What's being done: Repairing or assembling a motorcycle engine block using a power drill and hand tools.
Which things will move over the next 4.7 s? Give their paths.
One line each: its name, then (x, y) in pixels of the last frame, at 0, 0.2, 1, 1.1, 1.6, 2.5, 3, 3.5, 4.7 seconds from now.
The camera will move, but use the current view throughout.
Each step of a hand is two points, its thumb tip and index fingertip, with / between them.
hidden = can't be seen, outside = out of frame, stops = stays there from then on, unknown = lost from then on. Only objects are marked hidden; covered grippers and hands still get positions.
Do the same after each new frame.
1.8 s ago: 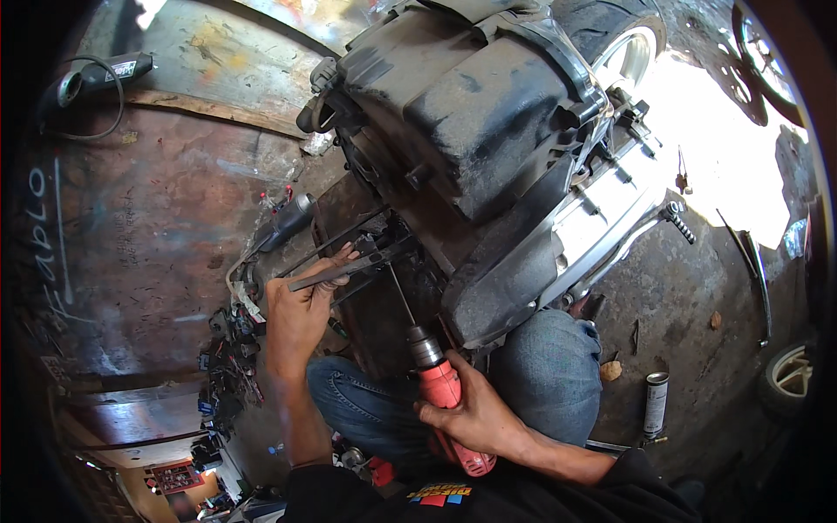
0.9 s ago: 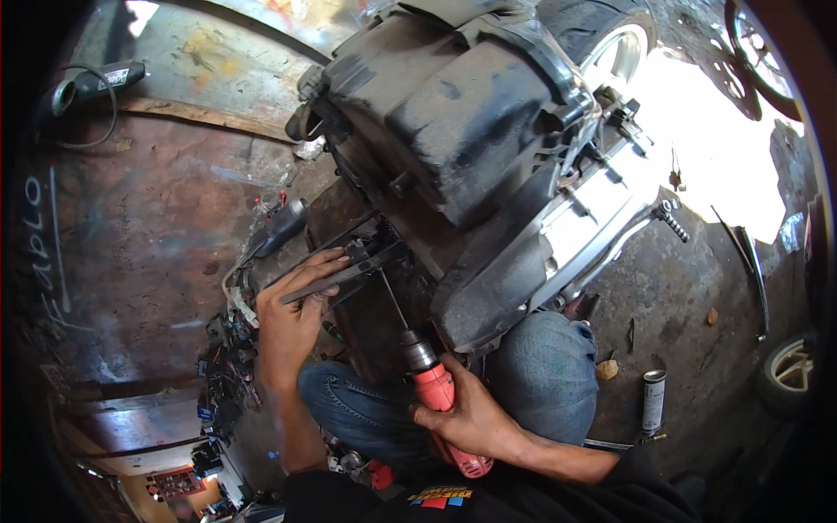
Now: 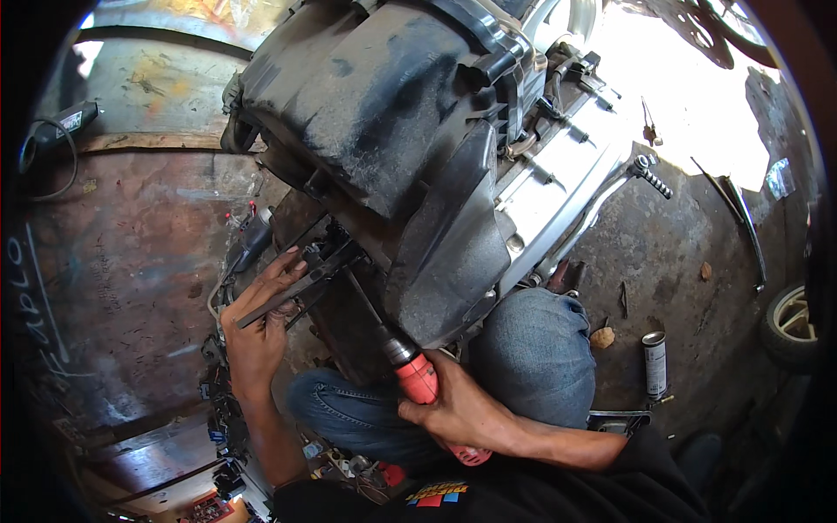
red cordless drill with long bit: (416, 377) (402, 392) (423, 379) (422, 380) (423, 376) (424, 377) (425, 377) (425, 378) (444, 372)
left hand: (289, 288)/(289, 274) (288, 291)/(291, 271) (298, 292)/(298, 271) (297, 293)/(297, 272) (299, 292)/(299, 268) (297, 291)/(299, 271) (297, 292)/(300, 268) (297, 292)/(298, 270) (312, 293)/(313, 269)
right hand: (396, 407)/(403, 362) (399, 422)/(400, 377) (409, 409)/(416, 362) (408, 409)/(414, 363) (407, 407)/(414, 364) (409, 406)/(416, 364) (408, 406)/(418, 362) (409, 408)/(416, 360) (428, 398)/(431, 366)

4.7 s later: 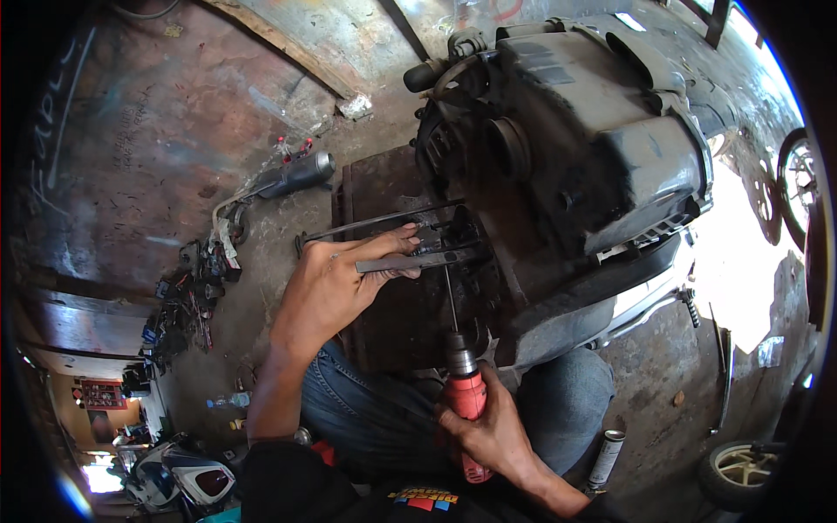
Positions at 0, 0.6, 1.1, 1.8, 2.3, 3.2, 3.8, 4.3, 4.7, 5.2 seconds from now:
red cordless drill with long bit: (466, 392) (470, 390) (488, 422) (496, 450) (497, 450) (496, 442) stops
left hand: (400, 267)/(410, 244) (396, 272)/(413, 249) (410, 279)/(422, 242) (457, 328)/(461, 297) (475, 311)/(481, 279) (438, 320)/(438, 298) (468, 297)/(456, 268) (467, 303)/(464, 278) (476, 309)/(470, 295) (463, 320)/(456, 306)
right hand: (441, 410)/(455, 382) (441, 409)/(458, 382) (459, 441)/(476, 410) (465, 471)/(479, 436) (466, 471)/(480, 434) (463, 462)/(476, 426) stops

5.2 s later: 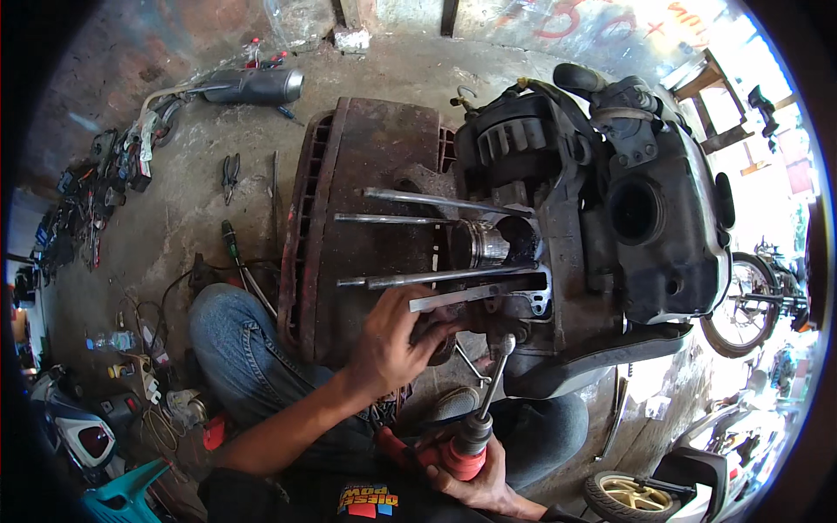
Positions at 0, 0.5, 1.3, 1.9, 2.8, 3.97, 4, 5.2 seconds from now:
red cordless drill with long bit: (462, 454) (437, 444) (443, 411) (423, 402) (420, 397) (432, 397) stops
left hand: (449, 329)/(446, 311) (413, 338)/(430, 308) (449, 279)/(469, 243) (435, 259)/(451, 227) (420, 260)/(444, 234) (410, 265)/(454, 243) stops
right hand: (426, 471)/(440, 435) (415, 468)/(419, 439) (420, 427)/(426, 400) (402, 425)/(410, 385) (398, 426)/(403, 389) (407, 419)/(414, 382) stops

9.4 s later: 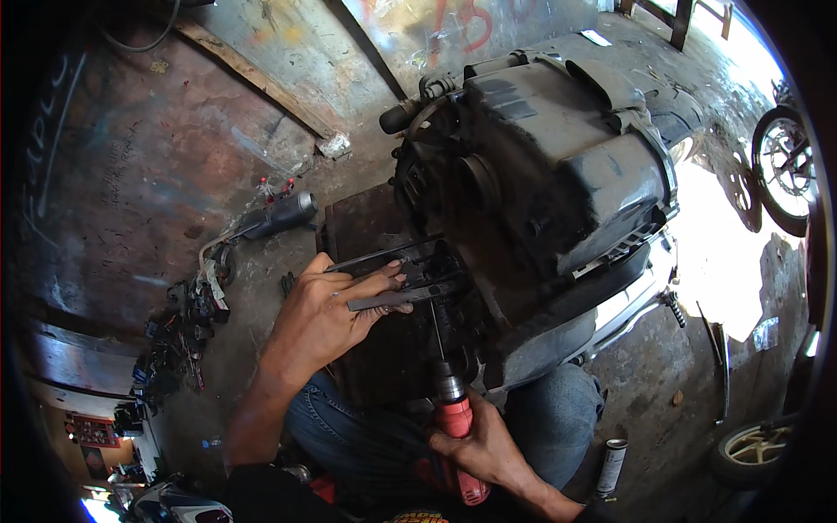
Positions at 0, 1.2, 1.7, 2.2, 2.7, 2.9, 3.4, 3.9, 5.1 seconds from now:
red cordless drill with long bit: (455, 414) (454, 415) (451, 414) (450, 416) (448, 416) (449, 413) (445, 418) (443, 420) (433, 444)
left hand: (386, 312)/(398, 287) (387, 312)/(398, 282) (385, 312)/(397, 285) (383, 309)/(399, 284) (380, 308)/(401, 281) (380, 306)/(400, 273) (392, 303)/(394, 277) (392, 302)/(393, 278) (360, 293)/(358, 271)
right hand: (429, 438)/(438, 397) (426, 440)/(436, 402) (423, 438)/(434, 399) (425, 441)/(432, 399) (422, 440)/(433, 399) (423, 437)/(434, 398) (422, 439)/(432, 403) (422, 442)/(431, 400) (421, 471)/(431, 431)

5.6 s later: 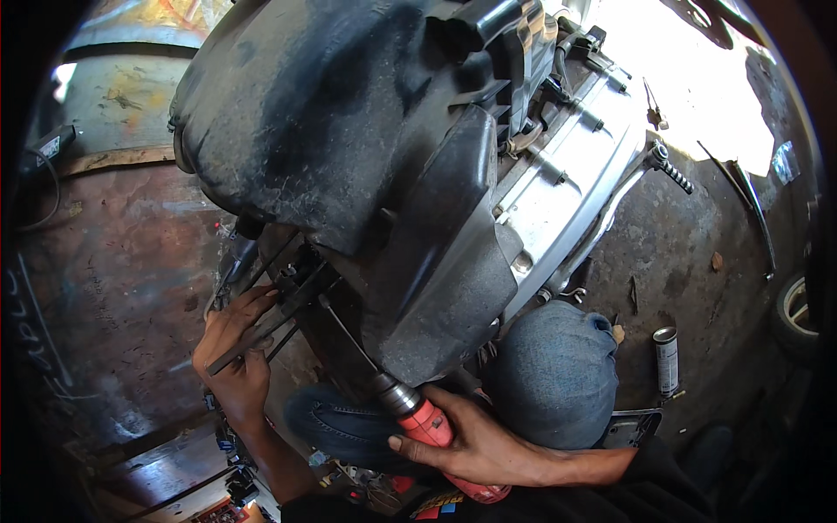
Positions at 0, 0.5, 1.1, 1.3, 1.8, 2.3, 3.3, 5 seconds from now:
red cordless drill with long bit: (424, 422) (406, 415) (405, 420) (405, 416) (409, 415) (406, 405) hidden (425, 411)
left hand: (263, 321)/(258, 301) (261, 338)/(263, 306) (267, 329)/(258, 313) (271, 331)/(261, 313) (275, 332)/(267, 305) (269, 338)/(267, 304) (267, 319)/(274, 288) (286, 327)/(286, 306)
right hand: (395, 446)/(399, 411) (371, 438)/(394, 422) (388, 451)/(392, 419) (389, 449)/(392, 414) (391, 454)/(392, 422) (388, 439)/(389, 398) (391, 424)/(402, 408) (408, 445)/(404, 399)

